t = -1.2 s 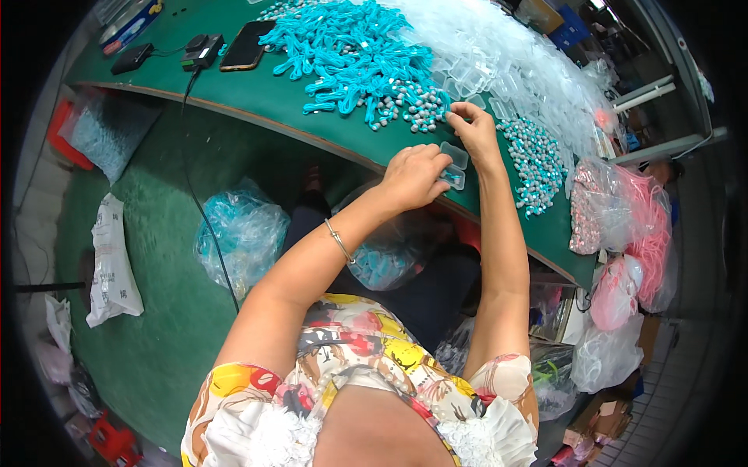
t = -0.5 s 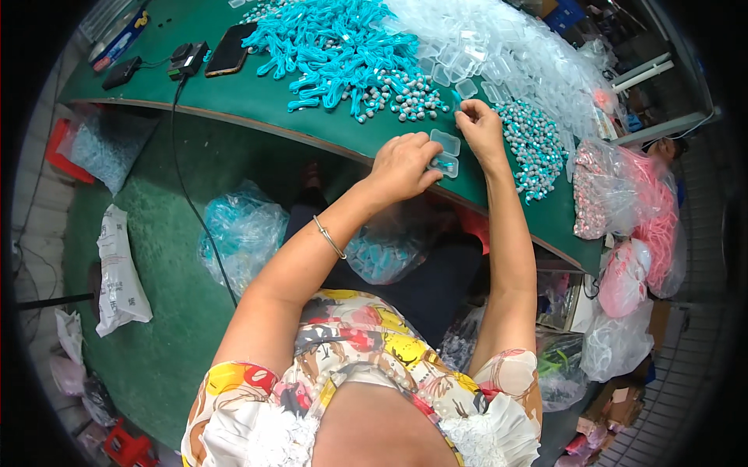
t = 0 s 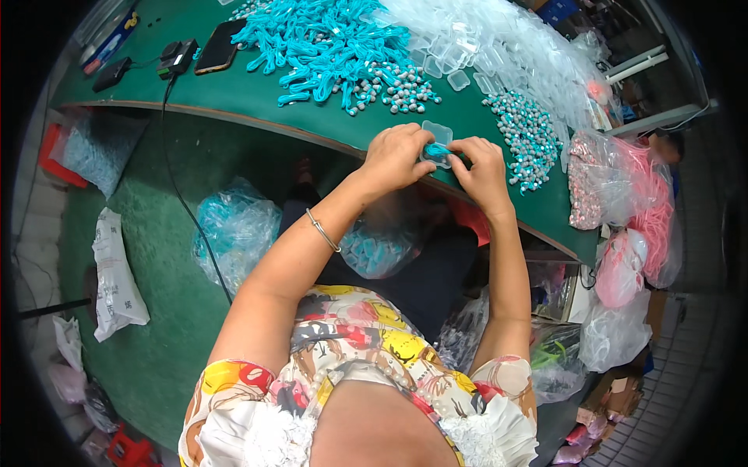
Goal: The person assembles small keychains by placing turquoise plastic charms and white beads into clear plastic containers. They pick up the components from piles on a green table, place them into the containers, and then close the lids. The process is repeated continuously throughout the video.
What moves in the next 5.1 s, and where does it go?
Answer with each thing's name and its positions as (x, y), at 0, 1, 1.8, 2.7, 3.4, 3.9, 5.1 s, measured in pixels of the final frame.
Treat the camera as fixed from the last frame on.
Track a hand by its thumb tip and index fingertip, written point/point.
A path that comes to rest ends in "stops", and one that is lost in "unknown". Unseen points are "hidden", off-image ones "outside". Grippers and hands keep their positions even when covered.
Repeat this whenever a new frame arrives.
clear hinged plastic container: (437, 145) (440, 153) (439, 207) hidden hidden hidden hidden
clear hinged plastic container: (458, 81) (458, 81) (459, 83) (445, 147) (447, 145) (440, 137) (441, 136)
turquoise cord bundle: (436, 152) (437, 152) (439, 208) hidden hidden hidden hidden
left hand: (431, 167)/(430, 142) (432, 163)/(435, 133) (433, 216)/(424, 203) (432, 99)/(436, 97) (432, 143)/(434, 134) (440, 155)/(436, 150) (440, 160)/(428, 150)
right hand: (452, 157)/(452, 149) (454, 159)/(451, 141) (459, 96)/(461, 89) (475, 122)/(476, 116) (463, 144)/(462, 136) (448, 151)/(450, 147) (347, 105)/(364, 102)

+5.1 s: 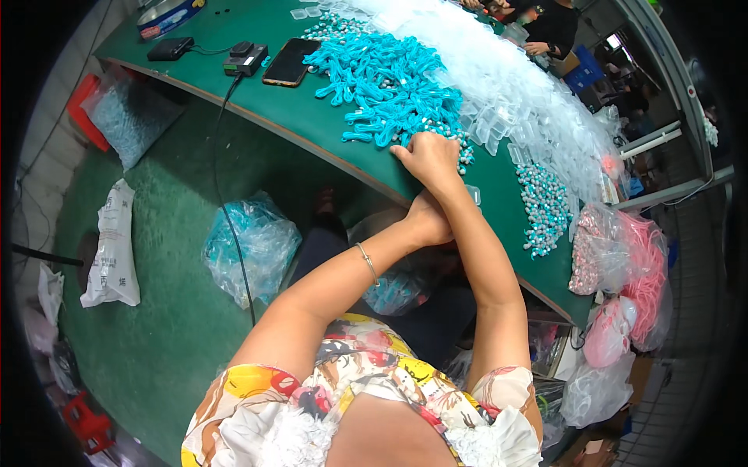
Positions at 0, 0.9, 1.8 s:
right hand: (397, 152)/(411, 152) (481, 216)/(482, 207) (478, 201)/(482, 192)

